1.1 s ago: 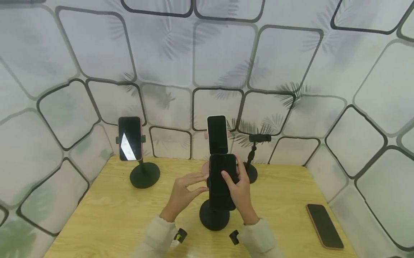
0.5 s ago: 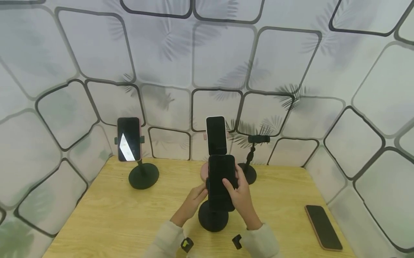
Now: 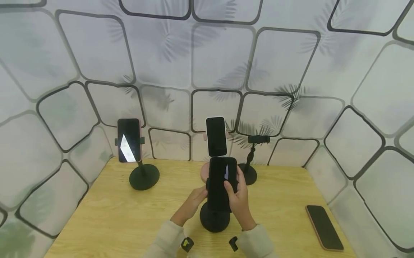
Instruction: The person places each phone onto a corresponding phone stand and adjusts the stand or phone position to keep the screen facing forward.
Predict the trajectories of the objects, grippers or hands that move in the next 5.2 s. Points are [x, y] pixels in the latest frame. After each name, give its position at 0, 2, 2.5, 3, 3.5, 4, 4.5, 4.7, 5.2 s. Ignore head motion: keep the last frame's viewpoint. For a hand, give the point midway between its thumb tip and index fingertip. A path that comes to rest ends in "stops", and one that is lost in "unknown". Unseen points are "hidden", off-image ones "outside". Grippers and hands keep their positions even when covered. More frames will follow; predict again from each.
black phone: [222, 184] [201, 180] [192, 170] [189, 160] [188, 150] [185, 144] [185, 142] [185, 141] [184, 138]
black phone stand: [215, 216] [201, 214] [195, 203] [191, 192] [189, 180] [188, 174] [187, 172] [188, 172] [188, 167]
left hand: [214, 186] [198, 193] [190, 186] [186, 179] [186, 170] [185, 163] [185, 162] [185, 162] [186, 157]

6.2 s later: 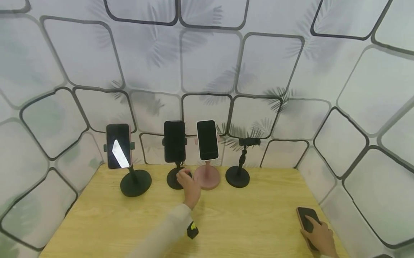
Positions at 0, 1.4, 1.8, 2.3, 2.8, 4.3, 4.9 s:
black phone stand: [241, 161] [241, 170] [240, 181] [235, 190] [232, 195] [206, 198] [201, 198]
phone in pink case: [312, 227] [308, 227] [306, 225] [303, 225] [303, 222] [291, 217] [282, 212]
left hand: [194, 172] [246, 165] [244, 175] [240, 183] [236, 187] [209, 193] [202, 175]
right hand: [300, 223] [306, 229] [304, 225] [302, 222] [301, 221] [288, 215] [281, 210]

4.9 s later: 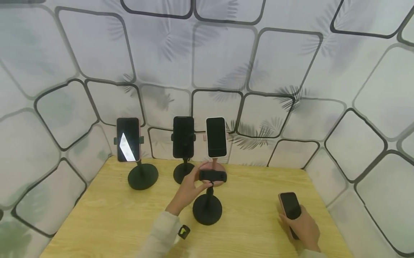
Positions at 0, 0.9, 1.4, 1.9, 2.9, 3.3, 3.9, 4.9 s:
black phone stand: [209, 196] [209, 199] [209, 200] [209, 200] [204, 207] [204, 207] hidden [202, 212]
phone in pink case: [292, 214] [283, 202] [267, 188] [240, 184] [215, 185] [215, 185] [214, 184] [213, 182]
left hand: [210, 173] [214, 179] [215, 183] [215, 185] [214, 176] [214, 177] unknown
right hand: [288, 211] [278, 197] [262, 182] [236, 178] [210, 177] [210, 178] [210, 177] [211, 172]

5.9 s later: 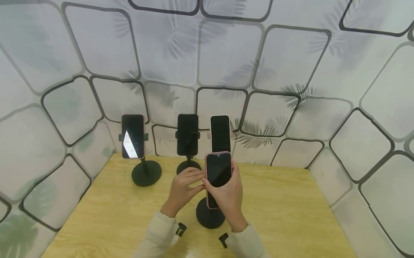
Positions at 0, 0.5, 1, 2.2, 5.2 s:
black phone stand: [207, 211] [207, 211] [207, 211] [208, 211] [216, 213]
left hand: [207, 180] [206, 182] [205, 182] [211, 183] [223, 193]

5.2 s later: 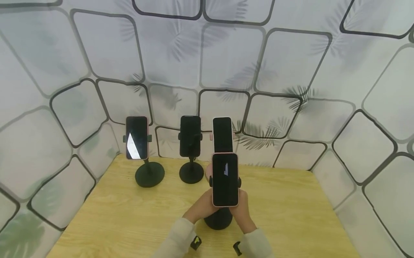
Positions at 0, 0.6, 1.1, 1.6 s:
black phone stand: [219, 214] [242, 194] [258, 180] hidden
phone in pink case: [225, 180] [251, 164] [271, 152] hidden
left hand: [226, 194] [210, 199] [207, 203] unknown

